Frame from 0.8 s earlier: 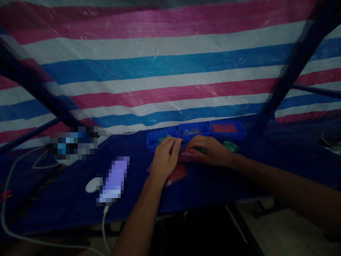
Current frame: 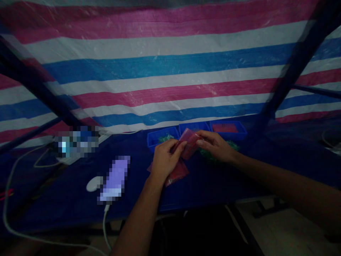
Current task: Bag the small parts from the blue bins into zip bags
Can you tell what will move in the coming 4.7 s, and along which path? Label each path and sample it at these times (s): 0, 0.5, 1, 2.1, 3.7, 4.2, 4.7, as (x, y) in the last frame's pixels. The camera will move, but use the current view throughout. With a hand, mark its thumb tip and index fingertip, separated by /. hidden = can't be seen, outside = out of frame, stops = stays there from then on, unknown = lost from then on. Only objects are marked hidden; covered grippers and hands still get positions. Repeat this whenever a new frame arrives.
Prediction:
pink zip bag: (188, 142) (190, 142) (189, 142) (188, 137) (223, 125) (233, 125) (233, 125)
left hand: (186, 144)/(183, 151) (185, 144)/(184, 140) (184, 144)/(183, 141) (184, 144)/(186, 141) (184, 147)/(187, 145) (127, 197)/(120, 187) (124, 204)/(120, 188)
right hand: (195, 144)/(190, 143) (193, 142)/(192, 133) (193, 142)/(193, 135) (192, 144)/(192, 128) (226, 121)/(227, 121) (225, 120)/(228, 120) (205, 136)/(201, 133)

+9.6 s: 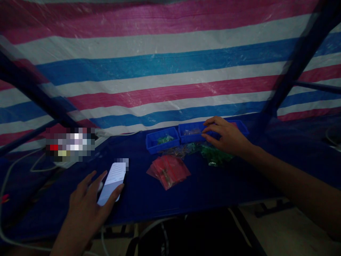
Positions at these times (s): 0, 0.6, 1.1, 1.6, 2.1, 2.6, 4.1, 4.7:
white oval case: (98, 186) (92, 185) (88, 186) stops
left hand: (118, 188)/(107, 173) (96, 186)/(97, 172) unknown
right hand: (206, 137)/(202, 135) (205, 137)/(203, 134) (206, 137)/(203, 134) (206, 137)/(202, 135) (206, 137)/(202, 135) (206, 137)/(203, 135) (200, 148)/(196, 144) (194, 162)/(185, 158)

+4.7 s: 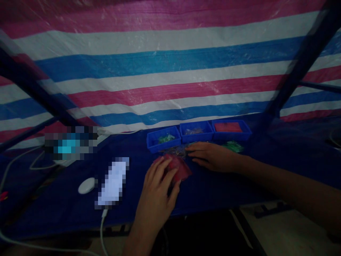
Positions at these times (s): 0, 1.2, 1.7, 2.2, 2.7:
small clear packet of parts: (184, 151) (190, 144) (190, 146) (190, 146) (193, 147)
left hand: (177, 182)/(180, 168) (192, 150)/(195, 143) (191, 153)/(193, 145) (191, 154)/(194, 149) (192, 153)/(194, 146)
right hand: (195, 162)/(186, 157) (198, 149)/(192, 142) (197, 152)/(192, 142) (198, 152)/(192, 146) (199, 151)/(197, 144)

